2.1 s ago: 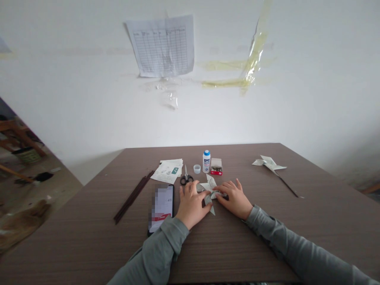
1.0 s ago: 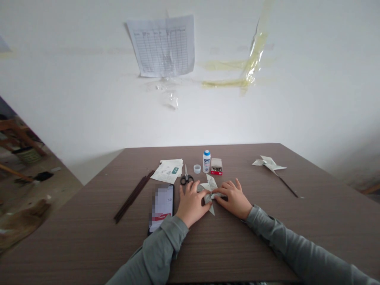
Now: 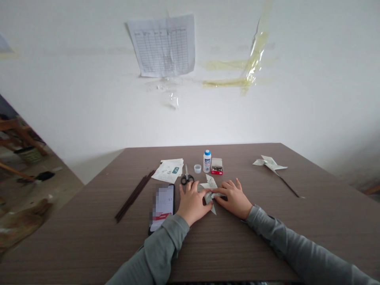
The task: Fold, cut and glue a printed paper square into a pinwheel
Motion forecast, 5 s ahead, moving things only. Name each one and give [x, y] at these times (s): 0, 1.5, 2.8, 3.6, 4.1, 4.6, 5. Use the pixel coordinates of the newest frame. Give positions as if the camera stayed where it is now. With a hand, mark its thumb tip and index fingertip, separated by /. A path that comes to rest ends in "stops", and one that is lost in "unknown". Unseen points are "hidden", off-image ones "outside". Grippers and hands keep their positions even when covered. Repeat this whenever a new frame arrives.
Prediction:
small metal thumbtack: hidden hidden hidden hidden [217, 176] [211, 191] [211, 191]
left hand: [209, 204]/[211, 191] [212, 203]/[212, 193] [199, 198]/[203, 192] [199, 197]/[202, 192] [200, 193]/[204, 190] [205, 193]/[208, 195] [205, 192]/[208, 194]
right hand: [215, 196]/[209, 193] [218, 190]/[210, 191] [220, 167]/[218, 170] [219, 167]/[218, 169] [216, 177]/[215, 179] [211, 190]/[209, 193] [211, 190]/[209, 192]

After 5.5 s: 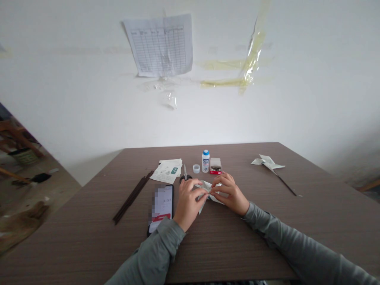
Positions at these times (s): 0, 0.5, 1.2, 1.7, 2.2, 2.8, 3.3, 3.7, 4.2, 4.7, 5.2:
printed paper pinwheel head: [210, 194] [210, 194] [210, 194] [210, 193] [210, 191] [211, 188] [211, 187] [212, 187] [213, 186] [213, 187] [213, 190]
small metal thumbtack: [210, 193] [209, 192] [210, 191] [218, 187] hidden hidden hidden hidden [213, 181] [213, 184] [213, 187]
left hand: [203, 193]/[207, 194] [204, 192]/[207, 194] [202, 191]/[207, 191] [201, 192]/[199, 195] [201, 190]/[202, 190] [203, 189]/[203, 187] [204, 191]/[205, 191] [205, 191]/[205, 191] [205, 191]/[206, 191] [206, 192]/[207, 191] [210, 196]/[207, 193]
right hand: [209, 191]/[208, 193] [209, 191]/[208, 193] [209, 190]/[210, 192] [213, 187]/[219, 189] [213, 190]/[216, 191] [211, 192]/[215, 192] [211, 192]/[213, 193] [212, 191]/[213, 192] [213, 190]/[216, 185] [212, 191]/[214, 187] [212, 192]/[214, 189]

